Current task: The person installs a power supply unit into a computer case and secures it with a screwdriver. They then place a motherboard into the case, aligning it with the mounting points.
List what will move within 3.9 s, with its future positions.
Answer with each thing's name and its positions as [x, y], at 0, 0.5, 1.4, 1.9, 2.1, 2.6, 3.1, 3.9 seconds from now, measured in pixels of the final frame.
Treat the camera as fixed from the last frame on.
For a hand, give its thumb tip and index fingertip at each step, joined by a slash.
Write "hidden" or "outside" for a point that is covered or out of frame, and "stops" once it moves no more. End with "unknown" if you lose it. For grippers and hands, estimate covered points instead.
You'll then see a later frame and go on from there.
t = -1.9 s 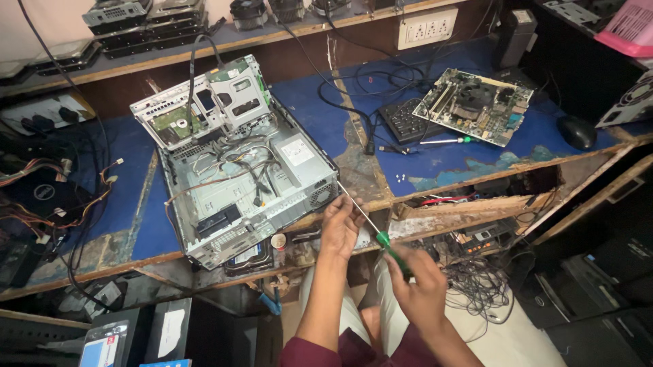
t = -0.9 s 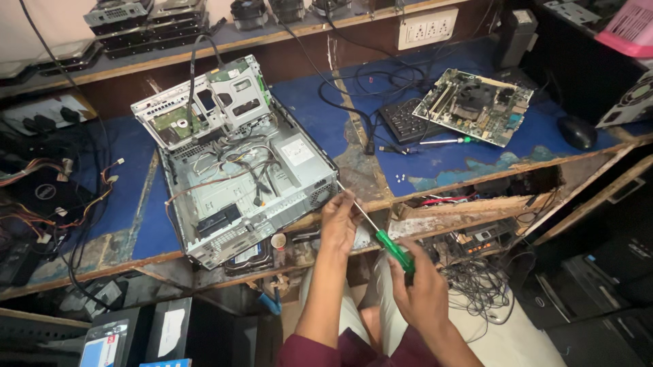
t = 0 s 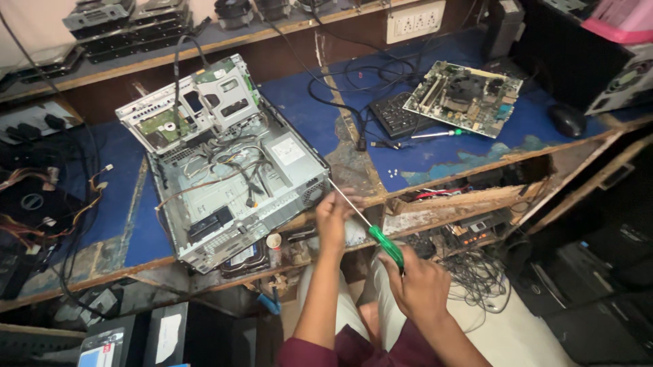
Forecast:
long green-handled screwdriver: [373, 230] [389, 238] [391, 253] [392, 252] [392, 251] [359, 276] [353, 271] [348, 269]
left hand: [343, 194]/[354, 192] [378, 182]/[376, 177] [322, 217]/[326, 211] [320, 219]/[325, 216] [323, 221]/[327, 218] [313, 217]/[324, 212] [314, 220]/[323, 213] [315, 224]/[327, 221]
right hand: [383, 256]/[397, 248] [407, 257]/[412, 258] [412, 265]/[410, 256] [413, 265]/[412, 256] [412, 263]/[413, 254] [367, 294]/[370, 299] [357, 288]/[359, 292] [351, 285]/[355, 290]

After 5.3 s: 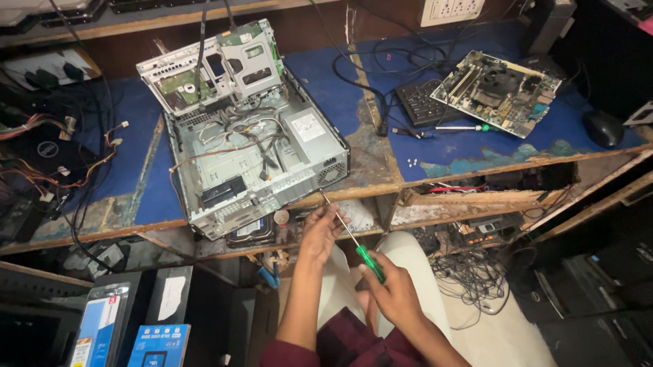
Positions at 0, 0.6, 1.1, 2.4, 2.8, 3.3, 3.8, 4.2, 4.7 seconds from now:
long green-handled screwdriver: [360, 249] [357, 250] [359, 244] [449, 225] [426, 229] [386, 233] [387, 228] [375, 218] [371, 219]
left hand: [334, 205]/[338, 203] [333, 208]/[339, 208] [334, 206]/[340, 205] [409, 168]/[404, 157] [396, 163]/[398, 158] [332, 173]/[338, 170] [332, 165]/[337, 164] [323, 162]/[334, 158] [325, 163]/[336, 157]
right hand: [364, 269]/[368, 255] [360, 264]/[358, 247] [359, 256]/[359, 239] [454, 236]/[440, 241] [429, 240]/[418, 243] [391, 243]/[385, 242] [389, 237]/[393, 226] [376, 228]/[380, 220] [371, 228]/[376, 219]

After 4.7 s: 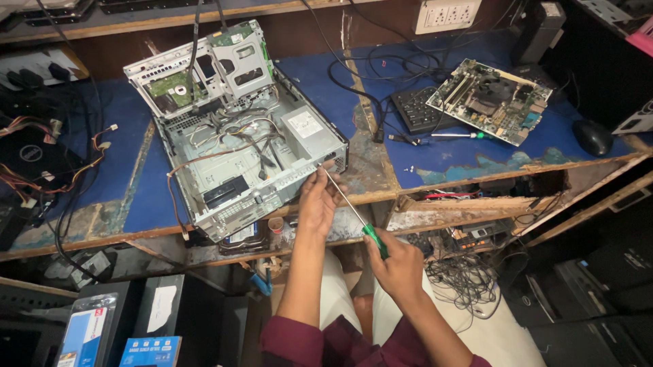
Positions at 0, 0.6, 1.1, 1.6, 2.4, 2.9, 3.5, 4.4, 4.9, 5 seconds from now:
long green-handled screwdriver: [367, 228] [368, 226] [366, 225] [367, 223] [367, 220] [365, 224] [365, 225] [410, 200] [326, 204] [304, 220]
open computer case: [249, 144] [249, 144] [249, 144] [249, 144] [249, 144] [249, 144] [247, 142] [257, 137] [275, 151] [271, 150]
left hand: [320, 170]/[331, 164] [327, 178]/[336, 175] [327, 178]/[336, 175] [328, 177]/[340, 174] [334, 182]/[346, 174] [341, 186]/[346, 185] [311, 176]/[294, 156] [253, 209]/[235, 209] [202, 176]/[199, 171] [212, 170]/[206, 172]
right hand: [367, 237]/[372, 228] [368, 237]/[370, 223] [377, 240]/[370, 236] [376, 242]/[381, 219] [380, 248]/[388, 236] [377, 252]/[384, 245] [380, 245]/[370, 237] [423, 221]/[416, 210] [342, 224]/[339, 208] [321, 235]/[316, 220]

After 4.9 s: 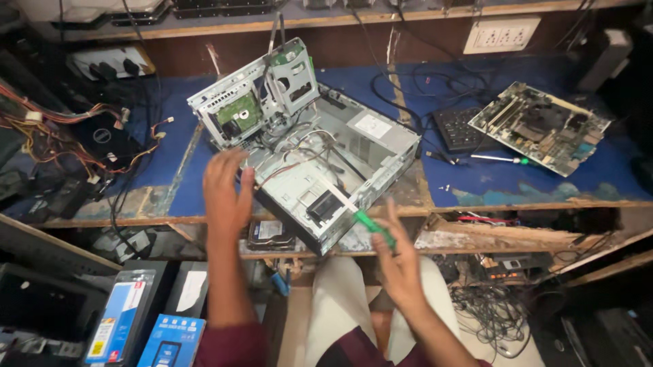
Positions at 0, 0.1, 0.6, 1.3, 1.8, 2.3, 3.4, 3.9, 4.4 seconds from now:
long green-handled screwdriver: [359, 215] [336, 227] [362, 189] [463, 194] [495, 186] [489, 177] stops
open computer case: [314, 158] [311, 156] [308, 146] [322, 157] stops
bundle of internal cables: [305, 147] [305, 147] [305, 147] [305, 147] [305, 147] [305, 147] [315, 146] [298, 137] [305, 130]
left hand: [247, 175]/[244, 170] [255, 170]/[250, 171] [283, 172]/[276, 171] [346, 215]/[320, 205] [333, 211]/[321, 202] [338, 196]/[339, 188] [314, 172]/[316, 163] [305, 175]/[291, 162] [312, 153]/[319, 141]
right hand: [374, 237]/[372, 220] [351, 244]/[347, 229] [383, 199]/[375, 197] [473, 212]/[469, 206] [513, 198]/[517, 185] [470, 157]/[473, 159] stops

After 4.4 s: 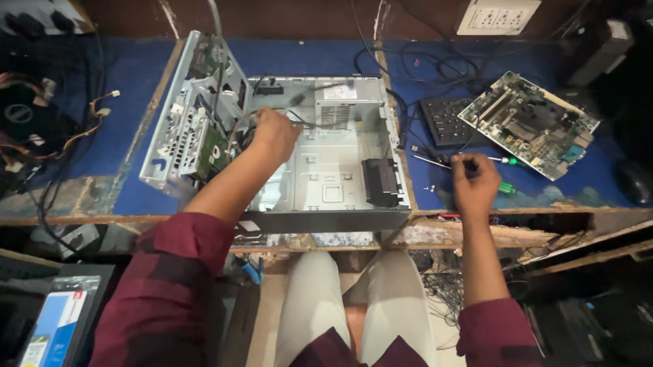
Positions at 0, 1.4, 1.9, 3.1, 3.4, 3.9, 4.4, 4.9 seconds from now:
motherboard with cooling fan: [530, 123] [530, 123] [530, 123] [534, 122] [541, 99] [440, 119] [366, 99] [358, 96]
bundle of internal cables: [278, 116] [269, 115] [269, 111] [276, 107] stops
left hand: [287, 140]/[294, 126] [273, 125]/[269, 118] [270, 130]/[278, 114] [280, 128]/[278, 125] [288, 130]/[279, 122] [307, 137]/[280, 123] [279, 122]/[279, 119] [284, 125]/[282, 122]
right hand: [457, 157]/[461, 160] [460, 159]/[464, 161] [468, 156]/[473, 157] [565, 134]/[562, 130] [592, 146]/[593, 141] [508, 175]/[511, 171] [421, 117]/[418, 118] [415, 113]/[424, 110]

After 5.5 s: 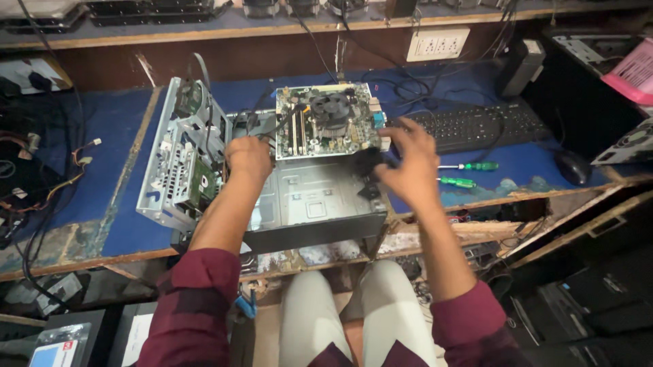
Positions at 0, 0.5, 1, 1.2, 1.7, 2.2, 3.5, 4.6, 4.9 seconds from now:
motherboard with cooling fan: [328, 121] [328, 121] [324, 120] [324, 120] [324, 120] [324, 120] [318, 119] [333, 160] [319, 167]
right hand: [383, 168]/[386, 134] [389, 157]/[400, 122] [362, 142]/[355, 87] [348, 153]/[326, 86] [330, 156]/[330, 150] [324, 137]/[338, 131] [347, 95]/[370, 95] [369, 129]/[393, 125] [352, 136]/[375, 130]

